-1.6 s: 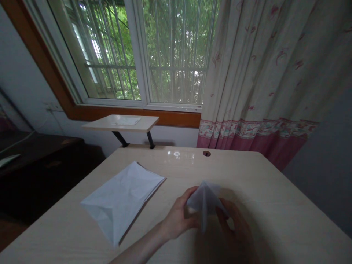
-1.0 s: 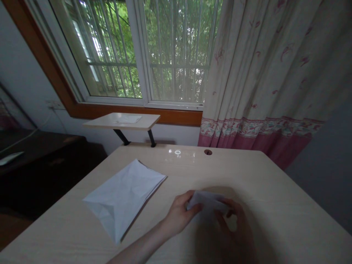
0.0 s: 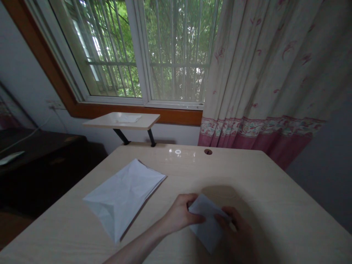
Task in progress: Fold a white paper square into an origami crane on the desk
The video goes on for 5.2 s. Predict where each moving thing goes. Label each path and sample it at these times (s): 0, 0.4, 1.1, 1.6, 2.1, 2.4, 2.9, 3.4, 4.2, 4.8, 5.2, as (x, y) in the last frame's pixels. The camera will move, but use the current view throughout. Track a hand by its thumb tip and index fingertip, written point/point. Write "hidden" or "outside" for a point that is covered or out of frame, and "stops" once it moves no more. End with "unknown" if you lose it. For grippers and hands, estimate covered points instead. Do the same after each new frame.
small folded white origami paper: (208, 222) (206, 230) (205, 219) (209, 218) (207, 218) (206, 211) (207, 212) (206, 211) (209, 213) (209, 210) (209, 210)
left hand: (205, 222)/(204, 211) (208, 218)/(206, 221) (197, 197)/(201, 198) (198, 204)/(206, 199) (202, 216)/(208, 206) (203, 227)/(205, 201) (202, 227)/(204, 203) (200, 213)/(200, 203) (208, 227)/(203, 191) (211, 229)/(206, 217) (212, 229)/(208, 210)
right hand: (219, 213)/(220, 215) (219, 213)/(217, 219) (221, 213)/(218, 202) (223, 216)/(215, 206) (220, 230)/(210, 207) (216, 226)/(206, 199) (216, 224)/(208, 199) (217, 216)/(208, 199) (220, 205)/(215, 201) (221, 194)/(219, 194) (219, 197)/(217, 194)

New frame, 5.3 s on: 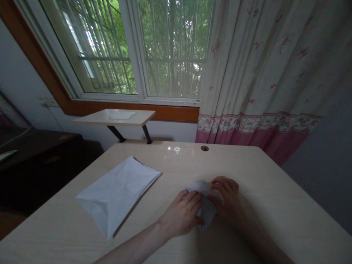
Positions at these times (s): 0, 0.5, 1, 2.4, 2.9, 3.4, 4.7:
small folded white origami paper: (203, 205) (205, 205) (206, 201) (203, 198) stops
left hand: (205, 224)/(202, 205) (205, 223)/(203, 204) (205, 223)/(203, 201) (203, 215)/(204, 199) (203, 214)/(203, 197) (203, 211)/(202, 196) (206, 213)/(202, 199)
right hand: (211, 193)/(211, 190) (213, 188)/(213, 189) (216, 190)/(209, 187) (216, 199)/(206, 187) (216, 202)/(203, 192) (212, 202)/(203, 193) (212, 206)/(208, 194)

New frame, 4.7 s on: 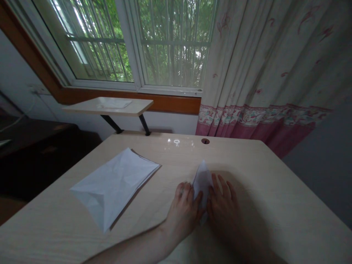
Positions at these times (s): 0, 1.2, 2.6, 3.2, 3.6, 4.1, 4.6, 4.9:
small folded white origami paper: (202, 191) (203, 187) (204, 193) (204, 194) (203, 197) (203, 198) (197, 192) (198, 190)
left hand: (206, 207)/(201, 193) (198, 201)/(201, 189) (198, 198)/(195, 199) (195, 195)/(192, 193) (196, 196)/(191, 192) (195, 195)/(192, 191) (189, 188)/(187, 186) (184, 197)/(193, 195)
right hand: (211, 199)/(207, 187) (221, 188)/(210, 180) (214, 196)/(210, 199) (217, 188)/(213, 194) (216, 188)/(216, 193) (218, 188)/(215, 189) (209, 205)/(199, 200) (209, 205)/(198, 201)

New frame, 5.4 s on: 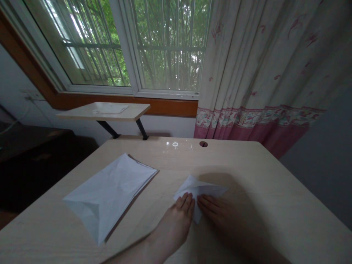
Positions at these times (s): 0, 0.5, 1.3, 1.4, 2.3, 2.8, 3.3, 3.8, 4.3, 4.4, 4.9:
left hand: (183, 217)/(194, 201) (185, 220)/(194, 204) (186, 220)/(194, 204) (185, 219)/(194, 204) (191, 203)/(195, 200) (191, 200)/(197, 182) (194, 202)/(201, 188) (192, 204)/(202, 188) (197, 207)/(201, 188) (197, 207)/(201, 189) (195, 210)/(205, 194)
right hand: (216, 215)/(198, 204) (218, 216)/(200, 206) (228, 210)/(212, 204) (229, 210)/(214, 203) (228, 205)/(217, 199) (214, 198)/(208, 180) (211, 200)/(203, 186) (212, 201)/(202, 187) (210, 200)/(206, 184) (210, 201)/(207, 184) (210, 200)/(211, 181)

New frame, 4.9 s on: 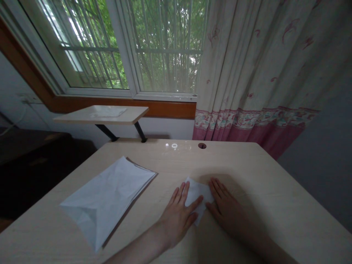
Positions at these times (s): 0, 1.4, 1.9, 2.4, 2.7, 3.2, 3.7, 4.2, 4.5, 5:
left hand: (194, 213)/(203, 197) (192, 205)/(199, 201) (198, 208)/(198, 202) (199, 205)/(197, 203) (197, 201)/(196, 201) (193, 200)/(194, 203) (195, 200)/(194, 202) (196, 199)/(193, 200) (196, 199)/(192, 200) (197, 200)/(190, 201)
right hand: (209, 203)/(209, 184) (208, 199)/(203, 181) (212, 202)/(201, 188) (209, 203)/(204, 202) (209, 204)/(203, 201) (205, 199)/(205, 200) (204, 197)/(205, 198) stops

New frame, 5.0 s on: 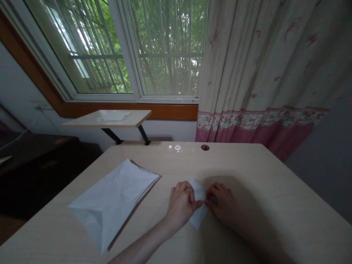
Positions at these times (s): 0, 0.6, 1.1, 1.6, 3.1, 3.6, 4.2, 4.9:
small folded white origami paper: (197, 202) (197, 202) (197, 202) (197, 202) (198, 200) (198, 193) (199, 197) (197, 198)
left hand: (200, 203)/(193, 204) (199, 204)/(191, 201) (196, 205)/(189, 200) (195, 204)/(194, 201) (197, 217)/(208, 206) (202, 210)/(201, 200) (199, 203)/(194, 192) (200, 208)/(198, 196)
right hand: (208, 199)/(208, 199) (213, 200)/(209, 200) (217, 200)/(213, 200) (217, 201)/(214, 202) (217, 199)/(203, 190) (216, 202)/(204, 191) (217, 206)/(204, 199) (217, 208)/(207, 208)

